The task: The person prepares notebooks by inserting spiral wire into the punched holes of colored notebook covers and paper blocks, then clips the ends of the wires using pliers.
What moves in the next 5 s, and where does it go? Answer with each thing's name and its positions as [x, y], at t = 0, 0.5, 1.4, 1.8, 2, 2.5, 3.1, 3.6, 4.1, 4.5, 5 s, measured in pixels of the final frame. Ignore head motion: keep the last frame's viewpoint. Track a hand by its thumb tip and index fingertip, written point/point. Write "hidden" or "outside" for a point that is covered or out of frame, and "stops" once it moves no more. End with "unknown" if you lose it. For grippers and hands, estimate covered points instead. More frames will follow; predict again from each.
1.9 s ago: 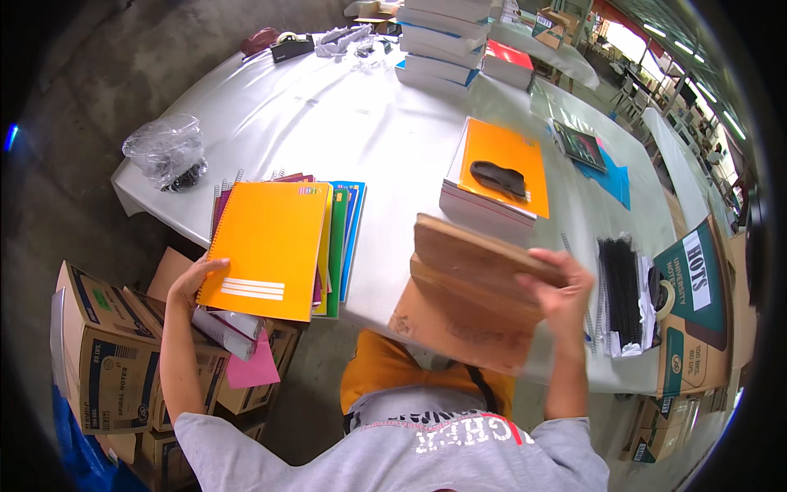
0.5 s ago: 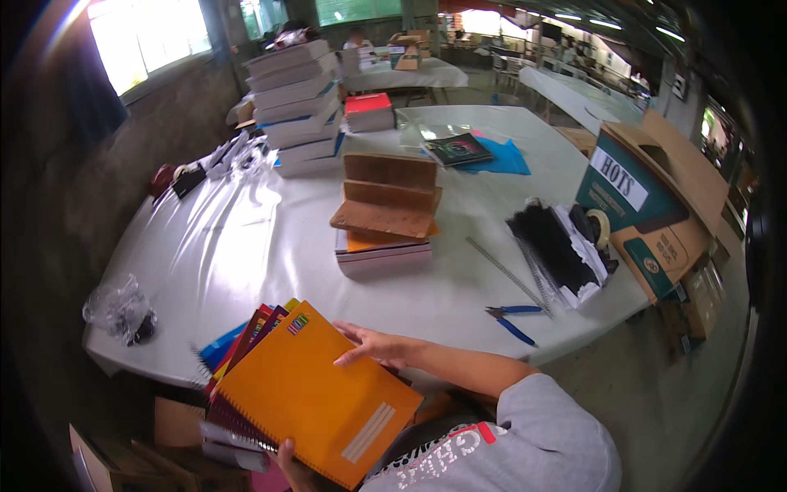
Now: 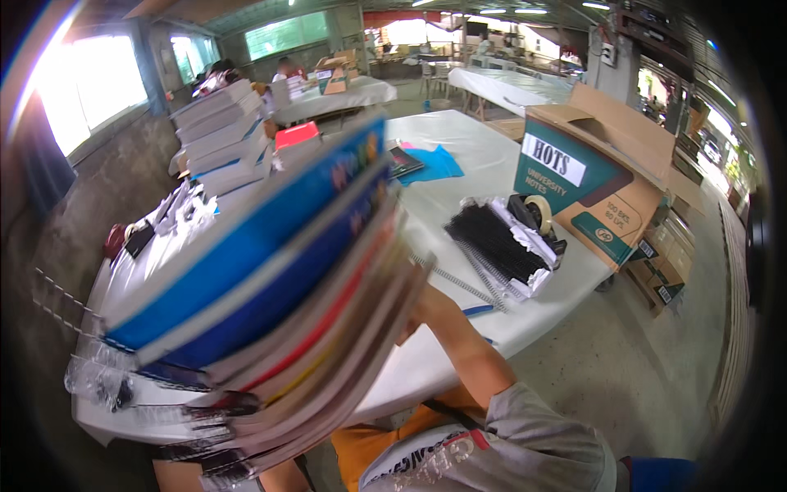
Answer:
blue-handled pliers: [477, 312] [477, 312] [477, 312] [477, 312] [477, 312] [477, 312] [455, 329] [351, 330] [346, 335] [344, 328] [340, 332]
stack of spiral notebooks with orange cover: [277, 307] [335, 315] [343, 318] [280, 295] [293, 301] [250, 366] [284, 395] stops
left hand: [258, 401]/[227, 370] [304, 385]/[282, 343] [305, 362]/[268, 324] [261, 449]/[246, 391] [266, 401]/[266, 370] [216, 430]/[189, 419] [302, 451]/[275, 454] [301, 450]/[269, 452] [301, 449]/[269, 452] [300, 451]/[265, 453] [299, 453]/[264, 455]
right hand: [375, 338]/[357, 268] [397, 333]/[401, 242] [388, 315]/[382, 287] [358, 315]/[353, 277] [366, 323]/[364, 277] [429, 342]/[423, 280] [459, 346]/[454, 317] [372, 339]/[361, 321] [367, 339]/[361, 328] [363, 334]/[354, 320] [359, 338]/[351, 326]

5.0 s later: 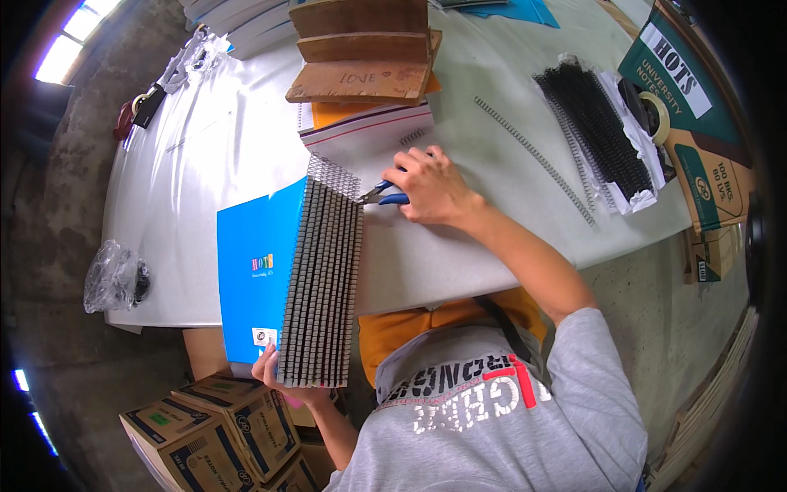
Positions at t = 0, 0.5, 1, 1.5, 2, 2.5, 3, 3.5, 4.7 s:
blue-handled pliers: [380, 196] [385, 191] [379, 193] [373, 191] [376, 176] [372, 189] [365, 185] [361, 174] [357, 180]
right hand: [405, 199]/[396, 182] [407, 195]/[401, 178] [399, 196]/[394, 184] [392, 195]/[388, 177] [393, 183]/[388, 165] [389, 194]/[387, 181] [380, 191]/[375, 173] [379, 182]/[375, 164] [369, 183]/[371, 172]

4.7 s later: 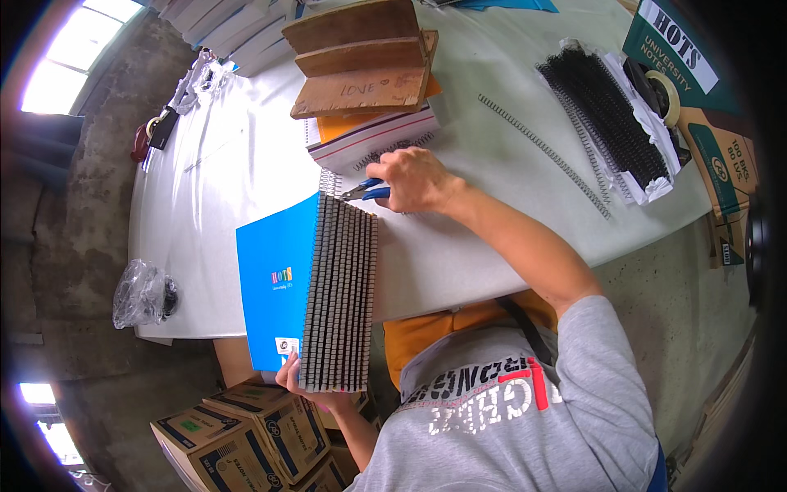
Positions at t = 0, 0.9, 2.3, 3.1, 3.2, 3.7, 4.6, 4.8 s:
blue-handled pliers: [365, 191] [358, 187] [355, 184] [477, 222] [460, 280] [473, 163] [425, 202] [460, 223]
stack of spiral notebooks with orange cover: [312, 288] [312, 288] [313, 287] [310, 298] [316, 289] [346, 299] [356, 309] [357, 316]
left hand: [332, 351]/[297, 361] [329, 353]/[298, 361] [333, 352]/[300, 361] [249, 335]/[218, 323] [254, 301]/[231, 286] [255, 290]/[238, 277] [257, 295]/[245, 282] [255, 292]/[244, 280]
right hand: [380, 192]/[381, 180] [378, 191]/[375, 174] [373, 191]/[368, 174] [461, 325]/[438, 224] [441, 333]/[429, 266] [486, 127]/[410, 109] [448, 146]/[381, 157] [519, 197]/[508, 154]

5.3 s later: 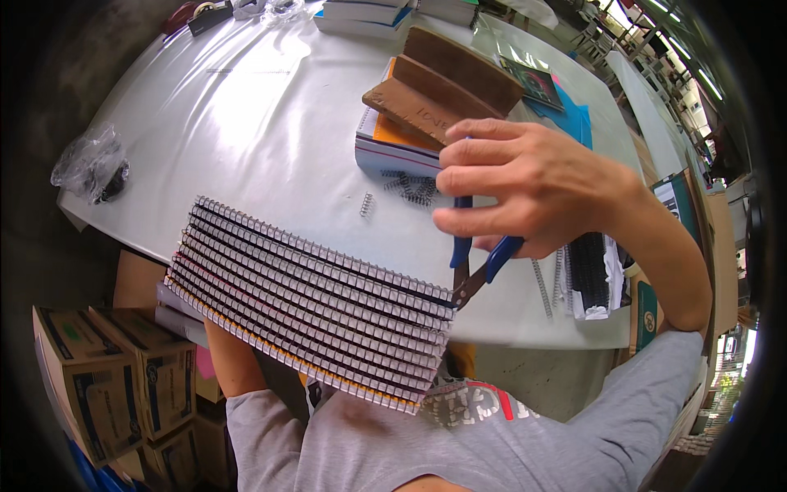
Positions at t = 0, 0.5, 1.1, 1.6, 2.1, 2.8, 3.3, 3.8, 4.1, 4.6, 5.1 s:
blue-handled pliers: [476, 263] [482, 273] [463, 288] [464, 295] [478, 307] [480, 311] [464, 320] [465, 333] [472, 341] [445, 351] [460, 351]
stack of spiral notebooks with orange cover: [312, 303] [309, 300] [308, 302] [307, 299] [309, 298] [312, 298] [312, 291] [311, 286] [314, 286] [324, 273] [328, 263]
left hand: [224, 228]/[219, 211] [223, 227]/[221, 212] [220, 228]/[223, 214] [215, 225]/[222, 209] [219, 217]/[217, 197] [222, 218]/[216, 197] [222, 215]/[214, 194] [224, 214]/[215, 192] [225, 213]/[214, 191] [240, 212]/[224, 192] [206, 220]/[218, 188]
right hand: [496, 232]/[448, 217] [514, 249]/[502, 227] [482, 249]/[451, 237] [496, 256]/[445, 242] [498, 306]/[525, 271] [512, 302]/[510, 270] [493, 281]/[468, 260] [473, 276]/[448, 264] [512, 332]/[532, 303] [470, 299]/[436, 295] [490, 303]/[461, 281]

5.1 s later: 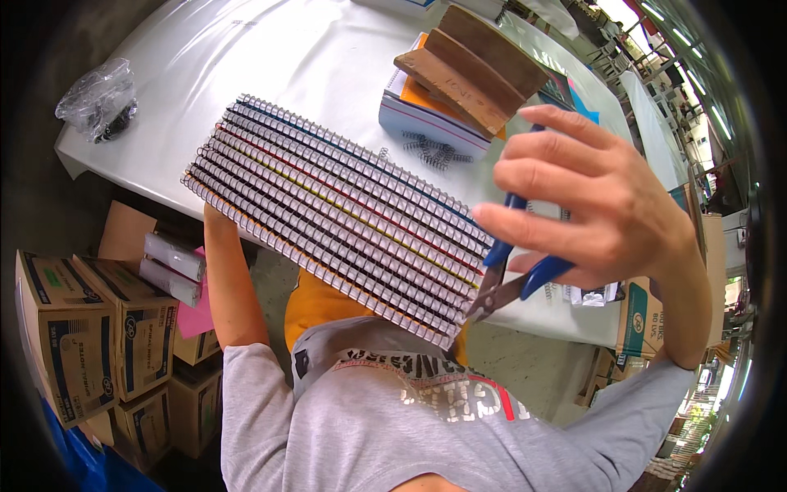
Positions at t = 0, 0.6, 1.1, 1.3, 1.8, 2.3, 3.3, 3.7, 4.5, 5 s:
blue-handled pliers: [507, 278] [514, 281] [506, 309] [505, 287] [496, 318] [492, 261] [483, 233] stops
stack of spiral notebooks with orange cover: [334, 219] [344, 208] [348, 206] [346, 204] [349, 203] [323, 209] [212, 153] [218, 158] [294, 41] outside
bunch of spiral notebooks with yellow cover: hidden hidden hidden hidden hidden hidden hidden [188, 135] [171, 136] [195, 136]
left hand: [215, 158]/[231, 129] [217, 149]/[238, 123] [228, 154]/[247, 120] [230, 158]/[248, 121] [260, 162]/[259, 121] [226, 242]/[209, 213] [184, 224]/[164, 221] [130, 186]/[170, 162] [178, 106]/[179, 78] [164, 126]/[166, 123]
right hand: [524, 246]/[503, 214] [539, 292]/[553, 260] [540, 300]/[554, 281] [540, 282]/[529, 252] [526, 321]/[541, 293] [475, 270]/[506, 246] [232, 140]/[198, 124] [230, 159]/[209, 146] [362, 56]/[398, 30] outside

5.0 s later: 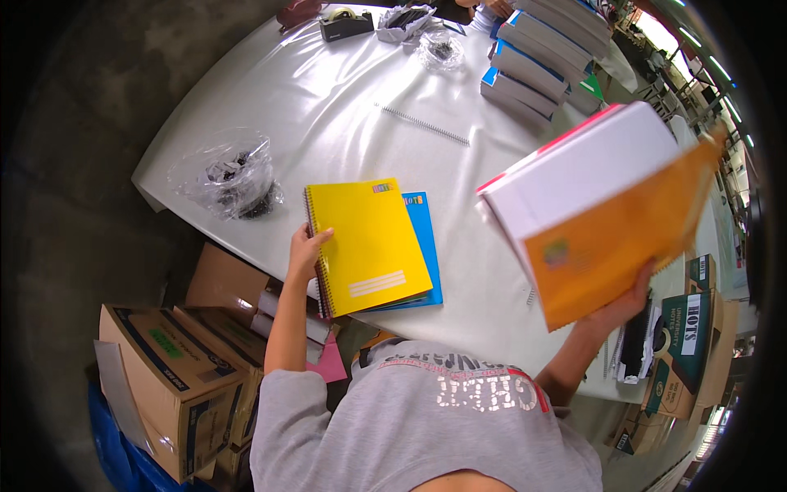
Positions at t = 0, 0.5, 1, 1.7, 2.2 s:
stack of spiral notebooks with orange cover: [603, 221] [436, 257] [556, 213] [447, 222] [559, 191]
bunch of spiral notebooks with yellow cover: [366, 246] [236, 217] [376, 241] [218, 194] [351, 247]
left hand: [329, 230]/[325, 222] [158, 232]/[170, 211] [335, 227]/[332, 215] [127, 253]/[119, 222] [302, 227]/[295, 215]
right hand: [647, 262]/[636, 234] [468, 253]/[473, 240] [579, 250]/[593, 234] [483, 234]/[483, 220] [617, 233]/[604, 207]

